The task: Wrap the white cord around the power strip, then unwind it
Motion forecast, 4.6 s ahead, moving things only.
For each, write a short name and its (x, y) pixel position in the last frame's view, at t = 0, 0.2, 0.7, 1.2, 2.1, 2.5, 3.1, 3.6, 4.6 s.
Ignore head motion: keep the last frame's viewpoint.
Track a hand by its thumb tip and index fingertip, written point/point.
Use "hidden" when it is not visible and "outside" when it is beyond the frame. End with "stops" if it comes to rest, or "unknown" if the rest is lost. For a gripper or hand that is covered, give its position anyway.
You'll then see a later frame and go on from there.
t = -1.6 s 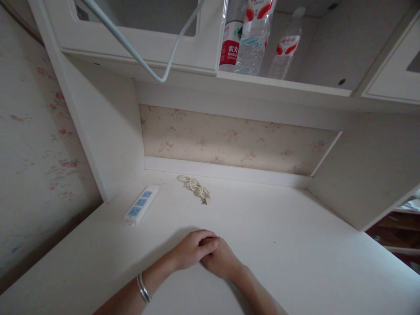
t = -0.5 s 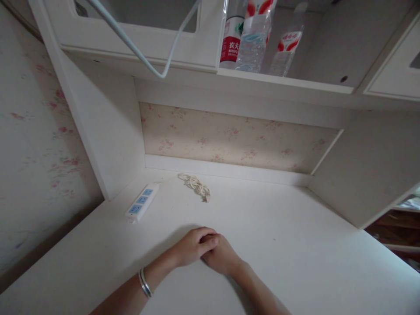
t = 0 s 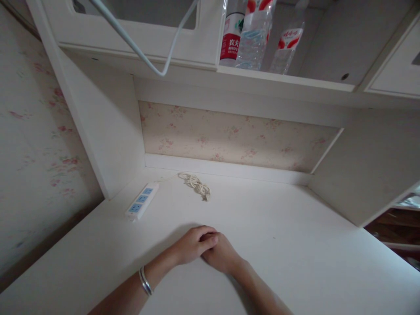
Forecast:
white power strip cord with plug: (196, 185) (196, 185) (196, 185) (196, 185) (196, 185) (193, 186) (202, 202) stops
left hand: (217, 239)/(221, 234) (217, 239)/(220, 234) (217, 239)/(221, 234) (217, 240)/(221, 234) (210, 228)/(212, 232) (207, 225)/(208, 229) (208, 235)/(210, 218) (206, 230)/(210, 220) (205, 225)/(210, 217)
right hand: (203, 247)/(192, 243) (204, 247)/(193, 243) (203, 247)/(193, 243) (203, 247)/(193, 243) (212, 186)/(210, 187) (204, 194)/(203, 194) (216, 214)/(211, 212) (215, 217)/(211, 215) (211, 220)/(207, 214)

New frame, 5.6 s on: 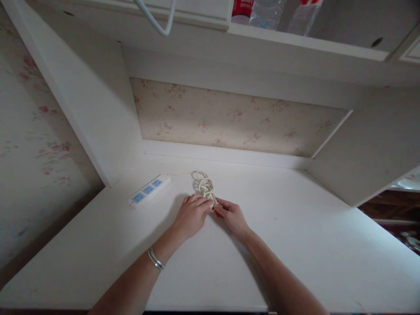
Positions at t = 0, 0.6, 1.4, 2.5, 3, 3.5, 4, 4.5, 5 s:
white power strip cord with plug: (205, 187) (206, 187) (205, 188) (207, 192) (207, 191) (207, 193) (209, 193) (210, 197) (208, 198)
left hand: (211, 209)/(216, 205) (216, 209)/(213, 204) (214, 211)/(214, 204) (211, 213)/(213, 209) (210, 212)/(214, 203) (205, 208)/(206, 194) (213, 207)/(210, 194) (205, 199)/(207, 195) (205, 198)/(207, 200)
right hand: (215, 205)/(211, 201) (216, 202)/(215, 201) (217, 204)/(213, 201) (224, 199)/(218, 203) (221, 201)/(216, 203) (223, 199)/(221, 197) (225, 199)/(222, 197) (228, 200)/(220, 198) (224, 212)/(217, 205)

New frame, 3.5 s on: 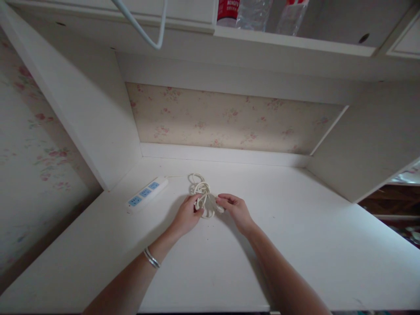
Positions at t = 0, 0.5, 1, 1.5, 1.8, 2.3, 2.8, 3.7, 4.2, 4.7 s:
white power strip cord with plug: (203, 193) (205, 194) (205, 197) (203, 199) (207, 200) (207, 206) (207, 206) (206, 207) (207, 212) (203, 210)
left hand: (202, 209)/(203, 195) (208, 208)/(207, 194) (200, 199)/(203, 195) (200, 199)/(203, 201) (203, 203)/(207, 203) (210, 211)/(214, 207) (208, 208)/(208, 203) (207, 206)/(210, 201) (210, 211)/(213, 202) (197, 200)/(199, 198)
right hand: (219, 199)/(217, 197) (220, 199)/(218, 197) (224, 200)/(216, 198) (219, 212)/(213, 205) (221, 203)/(220, 198) (211, 207)/(210, 202) (219, 211)/(214, 200) (218, 210)/(209, 202) (216, 209)/(211, 207) (217, 204)/(213, 202)

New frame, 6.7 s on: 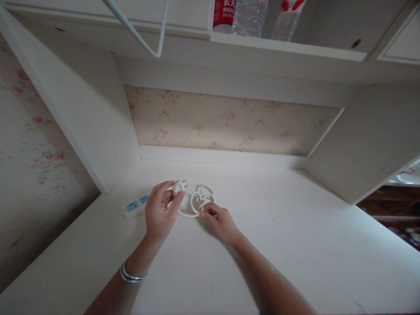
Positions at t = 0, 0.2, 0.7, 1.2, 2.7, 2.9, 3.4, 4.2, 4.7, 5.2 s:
white power strip cord with plug: (199, 200) (202, 200) (204, 199) (204, 200) (205, 199) (203, 198) (200, 199) (200, 200) (198, 204) (208, 204)
left hand: (182, 194)/(175, 183) (188, 199)/(188, 188) (202, 212)/(207, 203) (199, 212)/(204, 211) (207, 217)/(211, 218) (205, 208)/(206, 211) (194, 206)/(201, 203) (209, 215)/(209, 222) (185, 191)/(187, 197) (206, 224)/(208, 228)
right hand: (202, 214)/(203, 215) (202, 214)/(202, 215) (216, 210)/(213, 198) (228, 202)/(226, 198) (231, 194)/(230, 196) (232, 195)/(229, 195) (225, 209)/(222, 216) (210, 208)/(209, 217) (221, 201)/(220, 210) (224, 196)/(220, 202)

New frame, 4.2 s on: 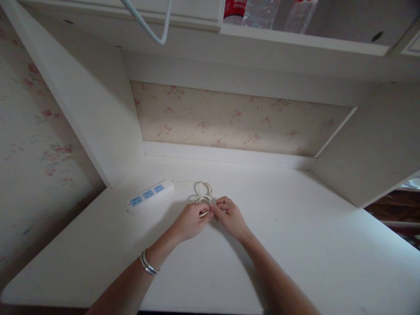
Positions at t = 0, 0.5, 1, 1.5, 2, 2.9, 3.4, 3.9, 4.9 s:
white power strip cord with plug: (203, 197) (202, 202) (212, 202) (212, 199) (209, 199) (212, 196) (213, 197) (216, 195) (210, 195)
left hand: (212, 212)/(212, 220) (189, 187)/(191, 194) (209, 221)/(211, 225) (208, 216)/(210, 216) (207, 215)/(203, 200) (211, 210)/(207, 202) (203, 202)/(197, 215) (216, 226)/(212, 229) (207, 211)/(206, 199)
right hand: (214, 205)/(212, 215) (224, 199)/(224, 208) (228, 194)/(223, 200) (222, 207)/(225, 209) (222, 212)/(223, 220) (213, 218)/(217, 218) (239, 194)/(238, 197) (243, 191)/(240, 194) (231, 199)/(228, 199)

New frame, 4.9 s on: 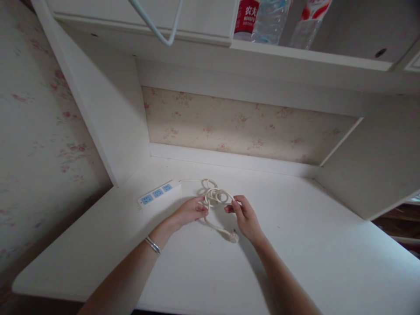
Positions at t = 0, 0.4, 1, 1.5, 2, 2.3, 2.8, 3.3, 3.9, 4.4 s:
white power strip cord with plug: (214, 198) (216, 199) (220, 207) (219, 209) (215, 200) (212, 196) (212, 195) (212, 196) (210, 197) (218, 200)
left hand: (211, 214)/(210, 202) (213, 212)/(216, 202) (217, 216)/(222, 213) (213, 213)/(213, 212) (214, 213)/(215, 214) (209, 207)/(212, 211) (207, 202)/(211, 203) (213, 212)/(215, 215) (213, 207)/(211, 208) (211, 204)/(203, 215)
right hand: (235, 203)/(232, 203) (241, 196)/(238, 200) (241, 200)/(240, 195) (240, 234)/(233, 228) (227, 208)/(221, 201) (220, 210)/(214, 202) (228, 210)/(224, 204) (225, 216)/(213, 209) (223, 215)/(221, 208) (236, 203)/(231, 203)

